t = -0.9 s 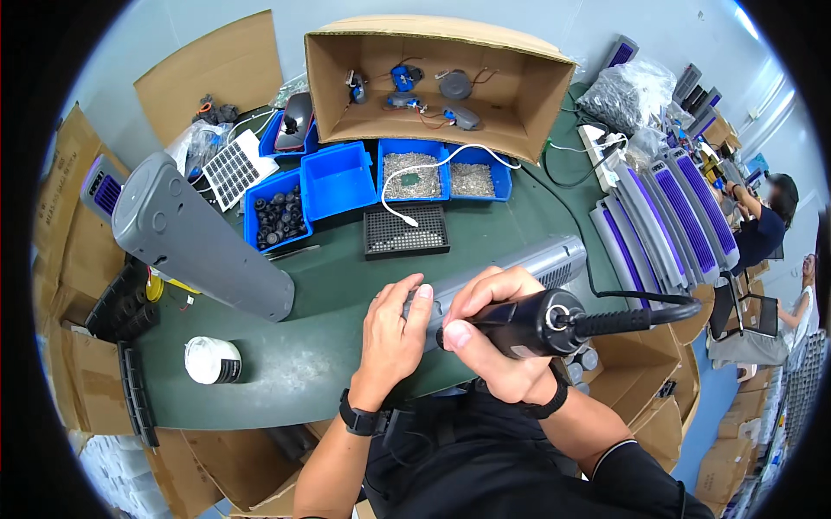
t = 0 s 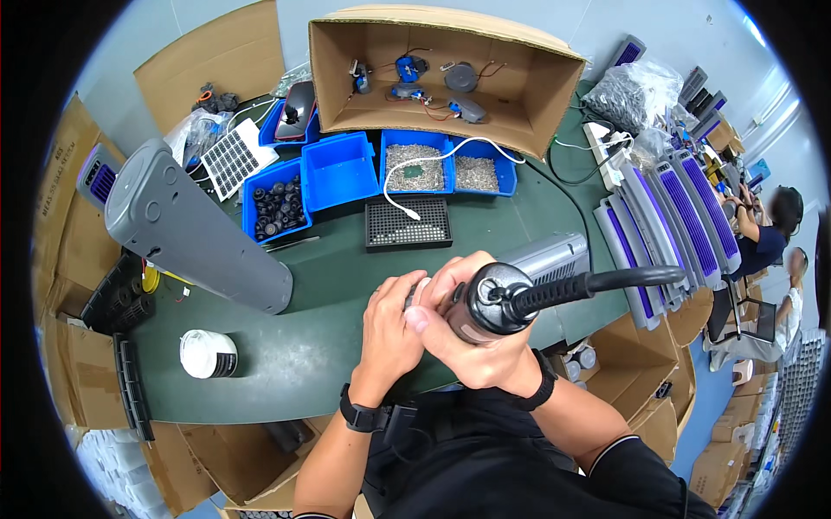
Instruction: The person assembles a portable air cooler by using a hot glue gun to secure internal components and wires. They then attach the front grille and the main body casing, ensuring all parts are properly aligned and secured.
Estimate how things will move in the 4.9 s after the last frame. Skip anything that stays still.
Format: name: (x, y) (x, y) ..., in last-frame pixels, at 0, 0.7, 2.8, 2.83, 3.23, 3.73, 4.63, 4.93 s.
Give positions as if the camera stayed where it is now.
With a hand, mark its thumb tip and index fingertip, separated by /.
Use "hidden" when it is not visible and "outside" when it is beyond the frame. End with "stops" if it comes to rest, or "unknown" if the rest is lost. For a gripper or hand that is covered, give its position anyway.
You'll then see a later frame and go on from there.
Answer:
black corded electric screwdriver: (486, 305) (469, 205) (513, 244) (512, 243) (533, 215) (583, 210) (624, 211) (582, 238)
gray air cooler body casing: (519, 266) (456, 320) (453, 336) (455, 335) (451, 336) (447, 339) (447, 335) (454, 342)
left hand: (429, 300)/(424, 279) (463, 351)/(397, 279) (422, 397)/(378, 303) (422, 396)/(378, 303) (410, 397)/(361, 303) (385, 406)/(335, 308) (383, 402)/(342, 315) (375, 397)/(359, 364)
right hand: (417, 314)/(437, 292) (413, 232)/(434, 219) (463, 273)/(492, 245) (462, 273)/(490, 245) (490, 246)/(516, 222) (544, 217)/(564, 207) (644, 159)/(629, 168) (564, 220)/(573, 215)

